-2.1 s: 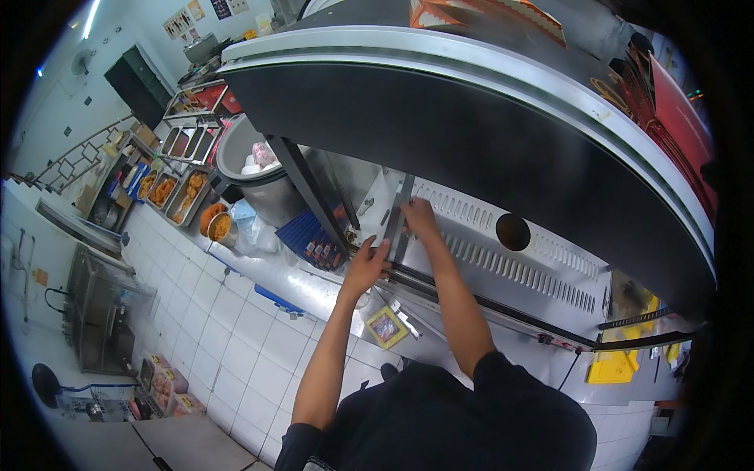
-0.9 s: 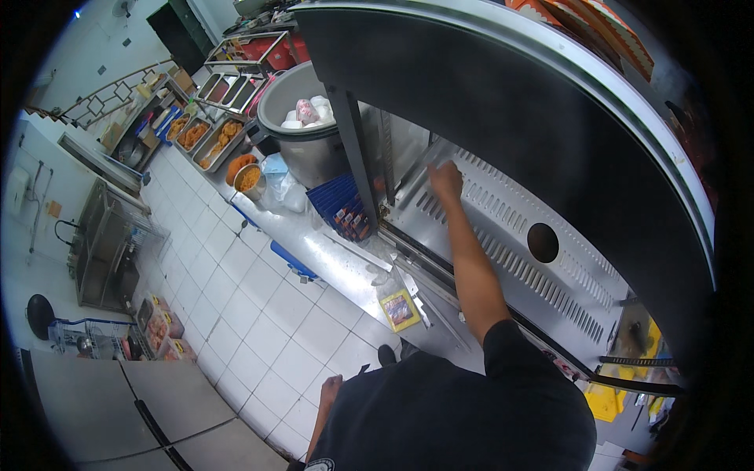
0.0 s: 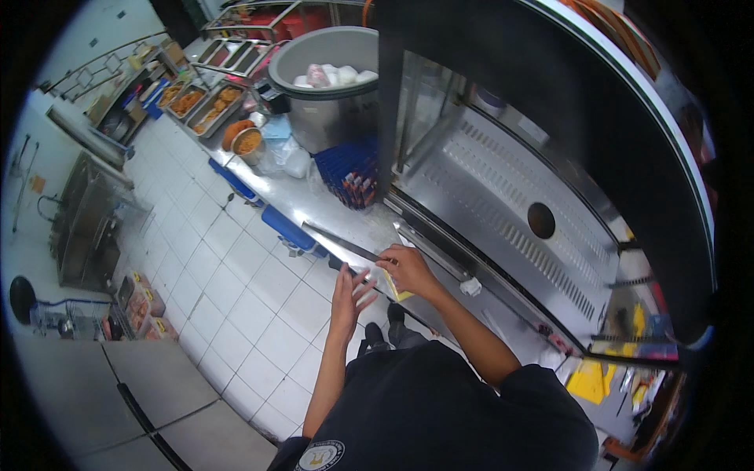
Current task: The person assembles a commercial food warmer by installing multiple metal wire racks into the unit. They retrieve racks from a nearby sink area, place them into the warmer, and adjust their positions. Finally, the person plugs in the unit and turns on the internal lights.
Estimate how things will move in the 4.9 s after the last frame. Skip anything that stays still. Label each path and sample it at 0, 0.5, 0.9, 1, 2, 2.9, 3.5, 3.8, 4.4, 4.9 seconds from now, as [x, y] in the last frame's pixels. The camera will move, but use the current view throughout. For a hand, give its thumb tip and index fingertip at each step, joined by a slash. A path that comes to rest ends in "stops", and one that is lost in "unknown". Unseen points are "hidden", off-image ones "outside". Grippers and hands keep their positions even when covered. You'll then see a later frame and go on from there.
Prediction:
metal support rail: [345, 243] [434, 268] [496, 285] [504, 287] [472, 331] [480, 328] [483, 346] [484, 325] [468, 327] [462, 316]
left hand: [352, 280]/[349, 270] [437, 274]/[443, 265] [512, 303]/[514, 291] [525, 305]/[526, 294] [480, 334]/[484, 330] [497, 334]/[487, 325] [515, 361]/[513, 356] [523, 345]/[520, 341] [492, 334]/[495, 328] [457, 283]/[444, 291]
right hand: [380, 264]/[382, 263] [490, 315]/[488, 306] [521, 333]/[519, 328] [531, 336]/[529, 331] [540, 364]/[542, 357] [531, 366]/[531, 364] [551, 341]/[549, 339] [547, 350]/[541, 346] [520, 364]/[517, 363] [506, 367]/[503, 367]

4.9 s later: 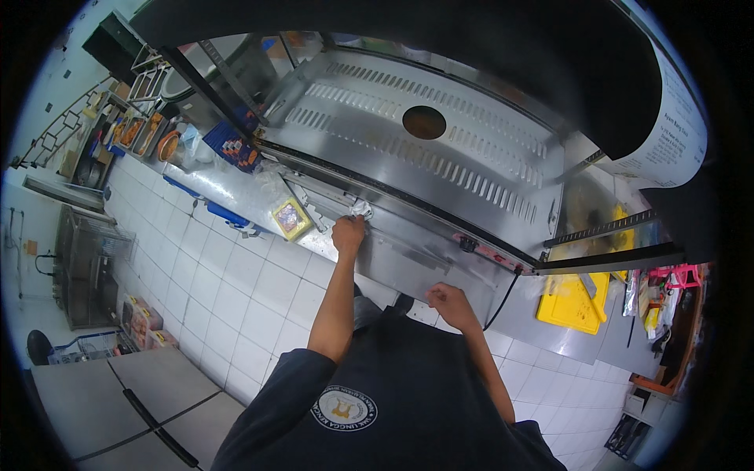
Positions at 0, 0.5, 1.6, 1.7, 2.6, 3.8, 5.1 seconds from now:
metal support rail: [343, 214] [359, 212] [447, 236] [445, 231] [420, 204] [543, 198] [553, 217]
left hand: [360, 214]/[353, 226] [367, 214]/[368, 223] [441, 226]/[450, 235] [445, 222]/[458, 228] [411, 193]/[432, 191] [551, 184]/[545, 185] [561, 187]/[553, 189]
right hand: [429, 294]/[430, 296] [401, 251]/[408, 233] [459, 234]/[465, 239] [453, 240]/[468, 236] [462, 268]/[465, 257] [478, 310]/[479, 298] [492, 349]/[492, 343]

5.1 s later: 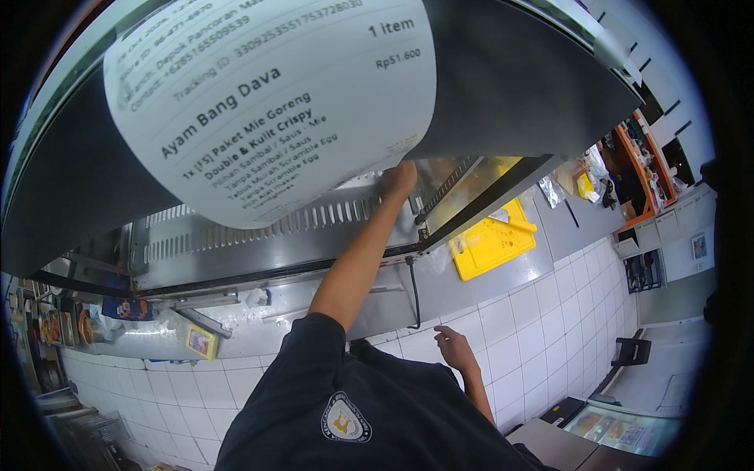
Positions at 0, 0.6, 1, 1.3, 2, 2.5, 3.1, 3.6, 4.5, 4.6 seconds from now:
metal support rail: [412, 188] [403, 198] [380, 193] hidden hidden hidden hidden hidden hidden hidden
left hand: [404, 155]/[400, 160] [407, 180]/[391, 177] [379, 352]/[375, 330] [204, 386]/[214, 373] [177, 445]/[177, 443] outside [82, 436]/[84, 436] stops
right hand: [439, 336]/[437, 329] [423, 342]/[423, 339] [368, 331]/[349, 330] [202, 409]/[194, 387] [129, 439]/[143, 449] [129, 426]/[132, 421] [82, 424]/[83, 422] [73, 429]/[73, 426] [80, 433]/[81, 432] [81, 434]/[82, 433]

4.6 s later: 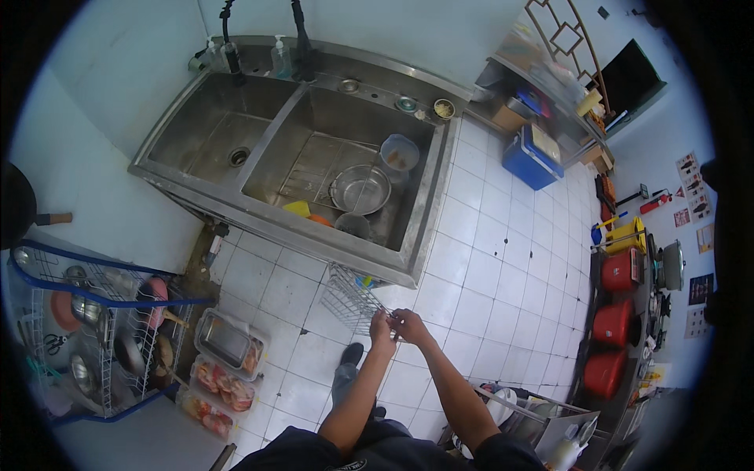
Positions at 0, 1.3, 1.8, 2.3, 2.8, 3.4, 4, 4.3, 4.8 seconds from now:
metal wire rack: [359, 301] [333, 304] [371, 320] [427, 366] [423, 393] [394, 380] [403, 377] [404, 379] [402, 387]
metal wire rack: [353, 301] [324, 335] [336, 321] [347, 291] [348, 284] stops
left hand: [382, 310]/[383, 309] [345, 352]/[343, 349] [355, 328]/[356, 326] [383, 292]/[374, 283] [390, 290]/[379, 268] [389, 291]/[377, 272] [387, 291]/[376, 277] [382, 291]/[375, 280] [373, 337]/[370, 330]
right hand: [391, 319]/[391, 321] [367, 315]/[370, 317] [420, 355]/[425, 360] [455, 398]/[454, 406] [455, 416]/[452, 425] [430, 411]/[425, 420] [429, 413]/[426, 421] [431, 415]/[426, 422] [436, 424]/[430, 430]

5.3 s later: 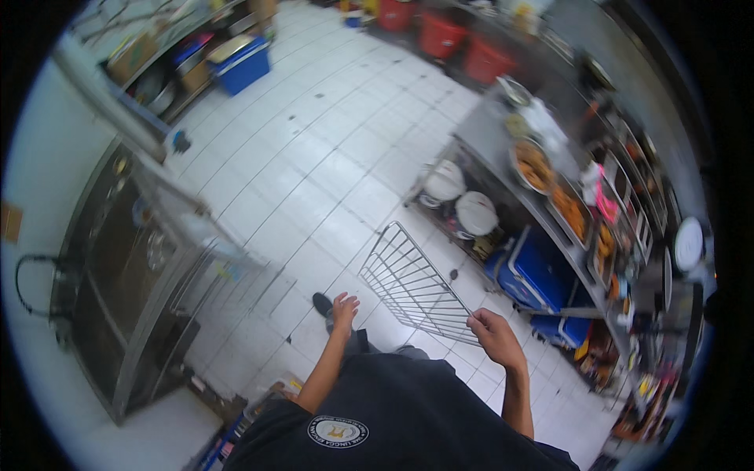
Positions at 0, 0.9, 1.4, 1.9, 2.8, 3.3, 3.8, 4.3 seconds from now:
metal wire rack: [415, 288] [640, 387] [649, 437] [616, 452] [652, 368] [656, 356] stops
left hand: [354, 300]/[348, 296] [527, 398]/[518, 397] [578, 422]/[561, 424] [612, 404]/[606, 409] [634, 348]/[628, 351] [642, 337]/[637, 338] [644, 334]/[639, 333] [642, 357]/[639, 349]
right hand: [471, 321]/[473, 326] [644, 411]/[642, 414] unknown

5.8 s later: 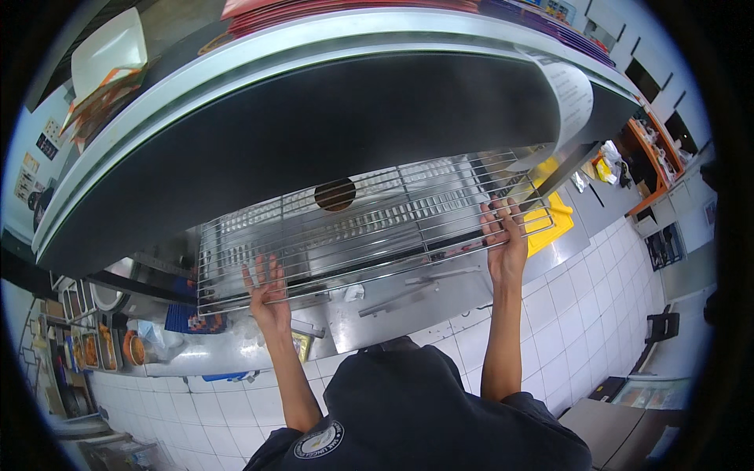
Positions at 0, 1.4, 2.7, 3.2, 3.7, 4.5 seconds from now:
metal wire rack: [356, 233] [337, 219] [346, 217] [346, 224] [311, 224] [311, 226]
left hand: [268, 286]/[247, 264] [270, 247]/[267, 237] [265, 241]/[259, 234] [267, 251]/[262, 246] [220, 276]/[217, 277] [217, 282]/[200, 283]
right hand: [511, 216]/[510, 200] [465, 208]/[460, 209] [466, 200]/[457, 203] [469, 206]/[459, 207] [417, 208]/[411, 212] [423, 208]/[413, 210]

